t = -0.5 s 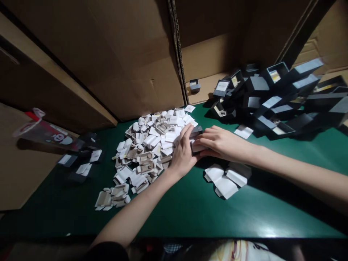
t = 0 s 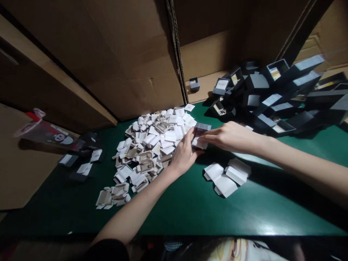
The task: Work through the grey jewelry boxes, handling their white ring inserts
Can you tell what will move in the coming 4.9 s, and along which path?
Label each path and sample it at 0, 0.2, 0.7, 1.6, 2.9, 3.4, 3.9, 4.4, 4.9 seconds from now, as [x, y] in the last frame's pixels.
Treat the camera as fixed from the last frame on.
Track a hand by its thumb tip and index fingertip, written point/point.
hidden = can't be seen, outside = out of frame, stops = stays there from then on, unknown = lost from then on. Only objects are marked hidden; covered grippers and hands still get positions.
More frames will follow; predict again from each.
grey jewelry box: [201, 136] [201, 134] [199, 137] [198, 138] [197, 130] [197, 129] [197, 129] [198, 130] [201, 134]
white ring insert: [200, 143] [198, 143] [194, 145] [192, 147] [197, 138] [198, 136] [198, 137] [200, 135] [203, 141]
left hand: [201, 150]/[195, 128] [203, 150]/[199, 134] [197, 145]/[200, 139] [197, 146]/[197, 146] [201, 148]/[205, 142] [199, 148]/[204, 139] [198, 148]/[203, 142] [198, 148]/[202, 139] [200, 152]/[202, 146]

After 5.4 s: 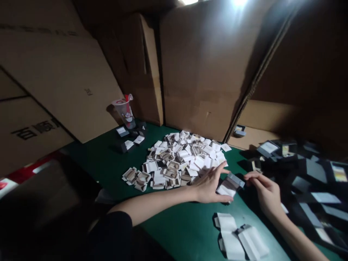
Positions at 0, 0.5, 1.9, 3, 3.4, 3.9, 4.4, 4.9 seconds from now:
grey jewelry box: [231, 186] [227, 188] [138, 145] stops
white ring insert: [226, 191] [222, 197] [143, 148] stops
grey jewelry box: [254, 166] [254, 166] [254, 166] [245, 167] [245, 162] [242, 162] stops
white ring insert: [229, 236] [229, 236] [225, 238] [225, 173] [234, 189] [236, 201] stops
left hand: [234, 204]/[229, 163] [226, 185]/[230, 180] outside [232, 176]/[235, 166] [236, 185]/[245, 183] [233, 181]/[239, 184] [223, 169]/[226, 167] [224, 166]/[225, 165]
right hand: [250, 177]/[247, 178] [248, 175]/[245, 178] [238, 176]/[236, 169] [254, 171]/[248, 169] [246, 170]/[243, 172] [244, 171]/[240, 170] stops

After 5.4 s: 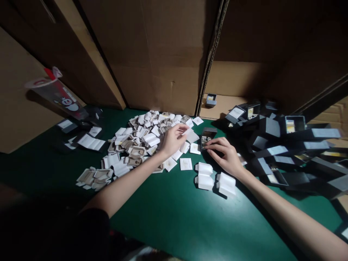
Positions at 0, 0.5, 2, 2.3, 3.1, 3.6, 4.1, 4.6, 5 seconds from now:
white ring insert: [204, 176] [204, 176] [204, 176] [204, 176] [204, 176] [204, 176] [204, 176] [204, 176] [206, 183]
white square card: [191, 136] [198, 140] [208, 141] [207, 141] [205, 142] stops
left hand: [187, 135]/[189, 130] [193, 137]/[192, 129] [204, 156]/[202, 129] [205, 156]/[203, 130] [204, 156]/[203, 130] [204, 156]/[204, 130] [199, 155]/[202, 139] [198, 156]/[199, 151] [210, 194]/[213, 171]
right hand: [210, 150]/[205, 149] [210, 151]/[205, 151] [217, 147]/[210, 147] [218, 149]/[206, 148] [217, 152]/[206, 148] stops

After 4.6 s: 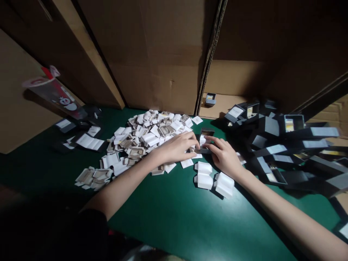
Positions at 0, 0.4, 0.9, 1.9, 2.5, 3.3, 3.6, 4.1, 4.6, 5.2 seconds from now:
grey jewelry box: [206, 142] [206, 141] [207, 140] [208, 134] [208, 139] [211, 131] [210, 133] [208, 136] [206, 138] [207, 142]
white ring insert: [204, 175] [206, 183] [205, 178] [210, 143] [216, 137] [212, 137] [211, 138] [207, 143] [202, 145] [201, 147]
left hand: [197, 155]/[198, 151] [209, 193]/[212, 170] [201, 181]/[208, 171] [204, 150]/[204, 139] [200, 149]/[208, 140] [196, 152]/[203, 147] [196, 152]/[204, 147] [197, 151]/[202, 150] [203, 150]/[203, 142] [202, 151]/[202, 145]
right hand: [216, 152]/[204, 147] [216, 152]/[204, 147] [216, 150]/[207, 141] [215, 152]/[217, 143] [219, 143]/[223, 137] [216, 146]/[215, 137] [214, 145]/[213, 137] [210, 149]/[210, 140] [209, 152]/[204, 143] [209, 151]/[205, 147]

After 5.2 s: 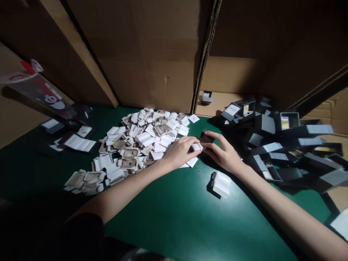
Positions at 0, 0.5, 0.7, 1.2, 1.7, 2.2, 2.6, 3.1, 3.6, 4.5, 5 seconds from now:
left hand: [199, 150]/[199, 144] [198, 149]/[199, 149] [201, 150]/[199, 151] [199, 149]/[198, 150] [199, 148]/[199, 150] [202, 154]/[205, 146] [204, 156]/[203, 146] [203, 155]/[205, 147] [175, 129]/[180, 120] [204, 159]/[209, 159] [205, 157]/[206, 132]
right hand: [206, 151]/[202, 146] [208, 149]/[202, 146] [208, 149]/[203, 146] [207, 149]/[205, 150] [206, 149]/[204, 148] [211, 144]/[208, 143] [214, 147]/[206, 146] [214, 146]/[206, 149] [212, 148]/[204, 149] [212, 146]/[206, 142] [210, 150]/[206, 149]

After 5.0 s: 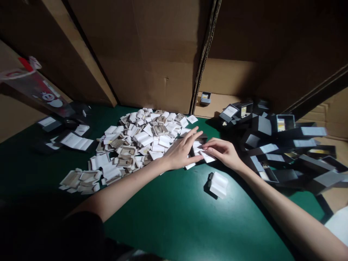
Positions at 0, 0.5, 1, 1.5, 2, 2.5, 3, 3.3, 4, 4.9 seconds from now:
grey jewelry box: [199, 146] [200, 148] [201, 151] [201, 151] [201, 151] [203, 153] stops
white ring insert: [197, 149] [200, 154] [202, 154] [202, 155] [202, 156] [203, 158] stops
white square card: [208, 155] [206, 144] [213, 141] [214, 143] [209, 148] [201, 147] stops
left hand: [203, 157]/[204, 133] [202, 163]/[200, 130] [206, 167]/[201, 132] [205, 166]/[201, 131] [206, 166]/[201, 132] [206, 169]/[202, 134] [207, 170]/[203, 134] [207, 170]/[203, 134] [207, 169]/[203, 135] [206, 169]/[201, 144]
right hand: [207, 151]/[204, 149] [212, 146]/[211, 139] [217, 142]/[215, 130] [217, 144]/[218, 135] [215, 151]/[211, 142] [208, 150]/[210, 151] [211, 146]/[212, 146] [210, 145]/[210, 145] [211, 143]/[211, 141] [210, 147]/[210, 148]

